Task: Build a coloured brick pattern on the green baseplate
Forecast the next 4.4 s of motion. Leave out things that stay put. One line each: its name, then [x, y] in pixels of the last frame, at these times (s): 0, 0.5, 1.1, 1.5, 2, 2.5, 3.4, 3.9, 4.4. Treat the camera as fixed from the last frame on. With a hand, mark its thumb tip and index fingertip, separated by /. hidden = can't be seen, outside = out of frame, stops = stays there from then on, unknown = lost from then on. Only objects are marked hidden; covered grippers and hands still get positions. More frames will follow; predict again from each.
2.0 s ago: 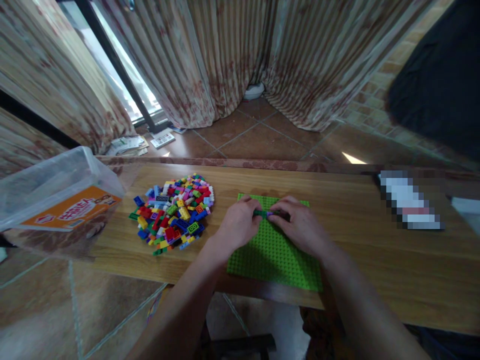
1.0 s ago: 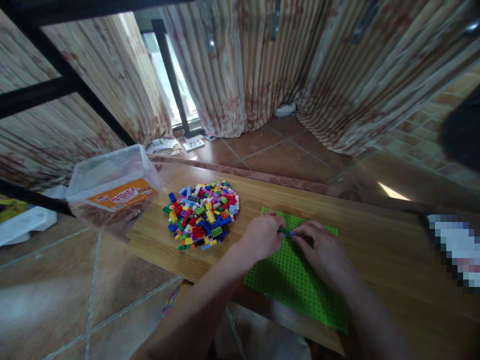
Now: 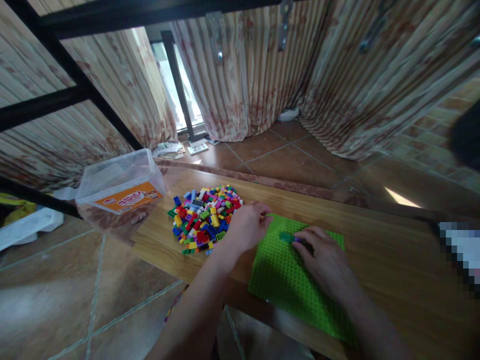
yellow brick: hidden hidden hidden hidden hidden hidden [215, 221] [254, 227] [308, 236]
left hand: [268, 217]/[269, 219] [229, 202]/[228, 199] [243, 202]/[244, 202] [283, 220]/[281, 227] [277, 223]/[278, 227] [228, 207]/[230, 208] [213, 224]/[217, 218] [244, 219]/[243, 217] [305, 233]/[301, 230]
right hand: [295, 241]/[292, 240] [295, 240]/[292, 240] [301, 238]/[297, 233] [296, 239]/[293, 228] [291, 240]/[287, 230] [288, 242]/[284, 236] [287, 244]/[283, 240] [299, 238]/[293, 235] [308, 240]/[302, 232]

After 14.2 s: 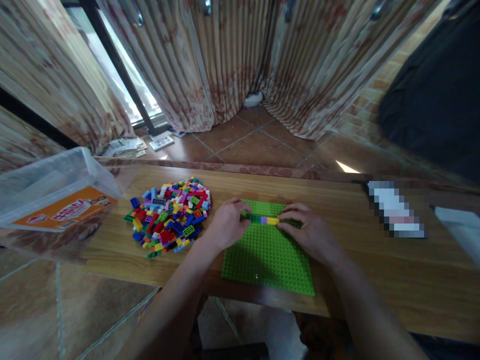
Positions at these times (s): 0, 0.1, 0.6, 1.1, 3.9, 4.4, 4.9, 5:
left hand: [247, 221]/[253, 215] [246, 220]/[252, 217] [249, 222]/[251, 225] [253, 222]/[255, 224] [225, 195]/[235, 195] [228, 195]/[236, 197] [220, 186]/[218, 178] [224, 186]/[222, 181]

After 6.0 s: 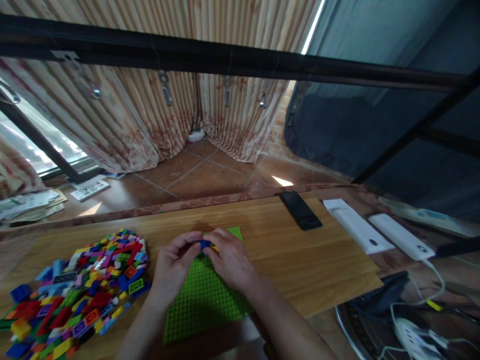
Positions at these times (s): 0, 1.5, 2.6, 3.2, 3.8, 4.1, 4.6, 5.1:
dark blue brick: [204, 244] [202, 248] [214, 247] [194, 267] [191, 268] [193, 260] [194, 271] [193, 270]
left hand: [203, 244]/[202, 236] [200, 243]/[202, 241] [187, 253]/[193, 246] [186, 262]/[193, 250] [193, 272]/[197, 255] [194, 267]/[199, 248] [184, 268]/[193, 253] [191, 269]/[195, 253]
right hand: [205, 250]/[199, 245] [197, 256]/[193, 249] [217, 249]/[214, 247] [202, 264]/[200, 266] [205, 262]/[203, 264] [198, 269]/[194, 259] [201, 276]/[195, 267] [203, 273]/[201, 264]

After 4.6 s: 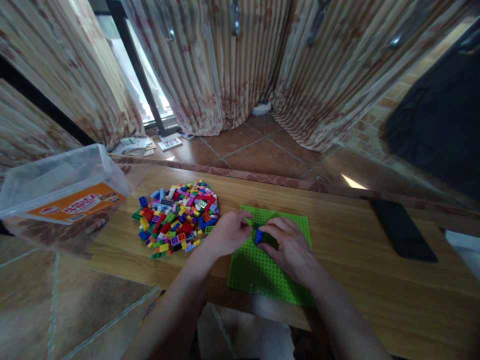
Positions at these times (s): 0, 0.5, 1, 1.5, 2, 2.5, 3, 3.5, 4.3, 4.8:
left hand: [248, 230]/[255, 221] [254, 234]/[258, 222] [256, 236]/[257, 221] [256, 237]/[254, 226] [255, 237]/[253, 227] [257, 237]/[258, 229] [256, 243]/[256, 228] [257, 233]/[259, 226] [256, 227]/[259, 224] [249, 223]/[259, 218]
right hand: [261, 244]/[257, 234] [264, 242]/[264, 233] [265, 244]/[269, 237] [258, 244]/[265, 239] [256, 241]/[264, 241] [279, 227]/[279, 227] [277, 231]/[274, 231] [280, 228]/[276, 229] [280, 226]/[276, 229] [264, 230]/[262, 227]

